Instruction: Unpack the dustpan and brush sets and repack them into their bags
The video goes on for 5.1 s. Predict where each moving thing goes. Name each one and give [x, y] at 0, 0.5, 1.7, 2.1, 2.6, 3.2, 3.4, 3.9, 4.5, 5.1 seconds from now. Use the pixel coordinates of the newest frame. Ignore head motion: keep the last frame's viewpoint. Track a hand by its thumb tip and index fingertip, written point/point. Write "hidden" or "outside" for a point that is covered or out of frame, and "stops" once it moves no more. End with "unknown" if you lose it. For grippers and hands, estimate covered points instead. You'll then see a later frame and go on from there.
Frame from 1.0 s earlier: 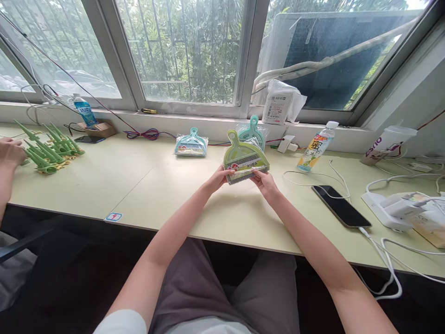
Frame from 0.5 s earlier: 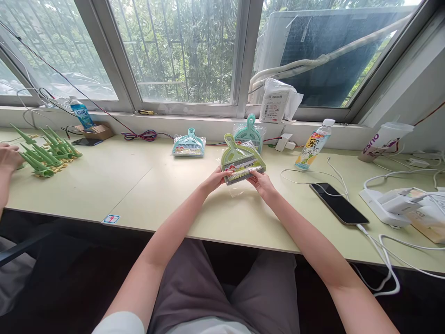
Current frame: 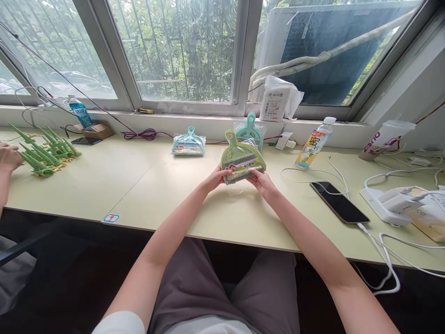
green dustpan set in bag: [241, 160] [229, 154] [237, 161] [244, 158] [243, 156] [241, 160] [239, 159] [203, 152] [190, 145] [190, 143]
left hand: [233, 172]/[234, 164] [220, 163]/[223, 159] [229, 177]/[230, 167] [232, 166]/[230, 155] [227, 165]/[224, 158] [224, 169]/[223, 166] [220, 170]/[221, 166] [180, 167]/[176, 159] [193, 168]/[190, 162] [193, 158]/[184, 150]
right hand: [250, 170]/[250, 167] [258, 162]/[254, 161] [254, 167]/[256, 158] [259, 167]/[258, 161] [254, 166]/[259, 165] [246, 172]/[253, 164] [245, 173]/[249, 168] [213, 163]/[215, 162] [199, 153]/[202, 151] [198, 147]/[203, 144]

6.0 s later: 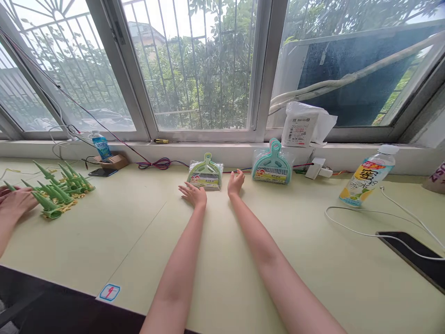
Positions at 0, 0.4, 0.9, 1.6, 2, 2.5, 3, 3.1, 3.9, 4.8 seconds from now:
teal dustpan: [272, 166] [272, 166] [272, 166] [272, 166] [271, 164] [272, 164] [269, 172] [264, 178] [264, 202] [274, 199]
teal hand brush: [272, 166] [272, 166] [272, 166] [272, 166] [271, 165] [271, 164] [268, 173] [263, 178] [263, 202] [272, 197]
colorful paper label: [270, 175] [270, 175] [270, 175] [270, 175] [269, 175] [270, 172] [268, 182] [265, 188] [266, 214] [286, 209]
clear plastic bag: [272, 164] [272, 164] [272, 164] [272, 164] [271, 164] [271, 163] [268, 172] [263, 177] [262, 200] [272, 196]
left hand: [200, 188]/[185, 183] [201, 187]/[184, 178] [207, 180]/[198, 174] [222, 185]/[225, 177] [258, 184]/[254, 175] [255, 178]/[250, 168] [256, 180]/[253, 179] [254, 182]/[250, 182] [246, 200]/[241, 197] [263, 212]/[264, 205]
right hand: [234, 173]/[238, 169] [288, 176]/[298, 174] [285, 181]/[289, 179] [284, 182]/[287, 181] [286, 180]/[286, 179] [286, 173]/[285, 174] unknown

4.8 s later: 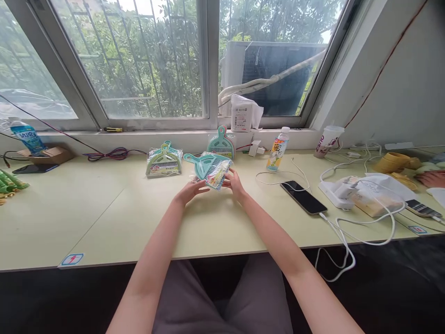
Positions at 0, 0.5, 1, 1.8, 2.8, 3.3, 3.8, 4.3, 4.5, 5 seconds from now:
teal dustpan: [211, 168] [214, 169] [215, 172] [223, 165] [207, 180] [218, 183] [202, 181] [202, 185] [203, 187] [231, 196]
teal hand brush: [211, 168] [214, 169] [215, 172] [223, 165] [207, 180] [218, 183] [233, 179] [241, 188] [243, 189] [233, 195]
colorful paper label: [218, 173] [221, 173] [222, 174] [229, 170] [267, 175] stops
clear plastic bag: [211, 167] [213, 169] [212, 172] [146, 180] stops
left hand: [206, 180]/[208, 176] [193, 172]/[200, 174] [199, 177]/[199, 179] [172, 172]/[162, 166] [191, 173]/[193, 172] [213, 176]/[213, 169] [189, 174]/[191, 171] [184, 179]/[186, 180] [186, 181]/[186, 183] [217, 188]/[216, 194]
right hand: [223, 172]/[227, 168] [224, 174]/[227, 169] [224, 174]/[226, 170] [231, 172]/[233, 167] [259, 169]/[251, 168] [223, 171]/[221, 175] [237, 164]/[233, 171] [237, 181]/[240, 181] [237, 185]/[240, 183] [223, 187]/[225, 186]

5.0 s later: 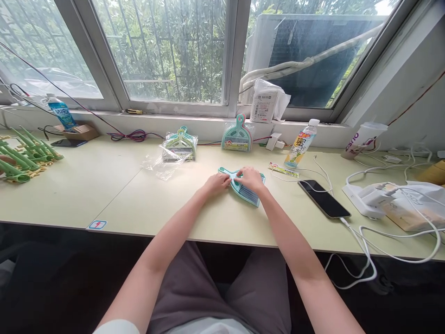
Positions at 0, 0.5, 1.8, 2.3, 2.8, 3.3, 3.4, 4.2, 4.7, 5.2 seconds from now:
teal dustpan: [244, 187] [242, 186] [242, 184] [237, 175] [222, 169] [222, 168] [222, 168] [219, 167] [220, 165] [220, 162]
teal hand brush: [245, 186] [244, 186] [244, 185] [237, 176] [223, 169] [222, 169] [222, 169] [220, 168] [220, 164] [220, 162]
colorful paper label: [284, 171] [284, 171] [284, 171] [284, 171] [285, 172] [264, 170] [264, 169] [250, 166] [222, 167] [223, 166]
left hand: [230, 179]/[228, 184] [220, 176]/[225, 175] [218, 177]/[224, 180] [231, 168]/[230, 162] [217, 169]/[215, 166] [217, 169]/[214, 163] [217, 169]/[214, 163] [214, 168]/[211, 161] [217, 162]/[216, 162] [218, 169]/[213, 161]
right hand: [235, 178]/[237, 177] [232, 179]/[234, 179] [232, 180]/[234, 179] [236, 164]/[239, 164] [266, 170]/[267, 166] [252, 171]/[254, 168] [252, 172]/[253, 168] [248, 166]/[247, 166] [218, 175]/[218, 167] [224, 170]/[225, 162]

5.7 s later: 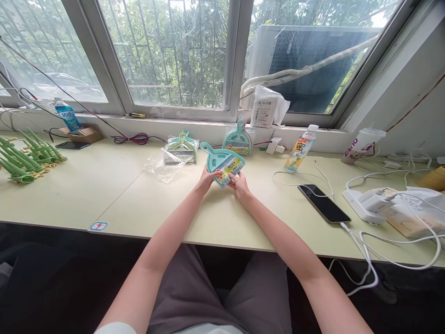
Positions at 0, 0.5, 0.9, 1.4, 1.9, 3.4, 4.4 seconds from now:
teal dustpan: [225, 164] [224, 163] [226, 163] [227, 164] [230, 164] [224, 171] [219, 175]
teal hand brush: [225, 164] [224, 163] [226, 163] [227, 164] [230, 164] [224, 171] [219, 175]
clear plastic bag: [164, 166] [164, 166] [164, 166] [163, 168] [190, 154] [180, 162] [192, 162]
left hand: [222, 172]/[217, 162] [220, 170]/[216, 159] [206, 159]/[209, 158] [187, 169]/[190, 162] [192, 169]/[201, 167] [187, 166]/[190, 162] [203, 165]/[208, 164]

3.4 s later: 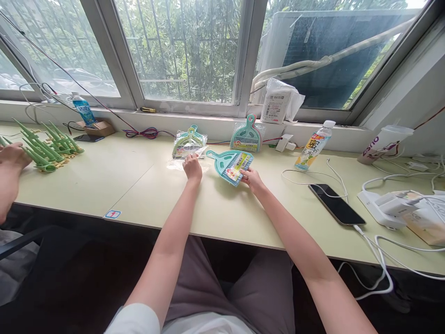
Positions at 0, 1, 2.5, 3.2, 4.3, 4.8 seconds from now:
teal dustpan: [232, 166] [227, 170] [240, 152] stops
teal hand brush: [232, 166] [227, 170] [240, 153] stops
colorful paper label: [240, 168] [233, 171] [245, 162] stops
clear plastic bag: [189, 156] [201, 156] [236, 147] stops
left hand: [195, 160]/[198, 157] [211, 160]/[216, 159] [238, 167]/[235, 157] [228, 161]/[218, 149] [239, 162]/[235, 159] [232, 157]/[232, 156]
right hand: [240, 171]/[239, 167] [234, 172]/[234, 169] [244, 164]/[245, 162] stops

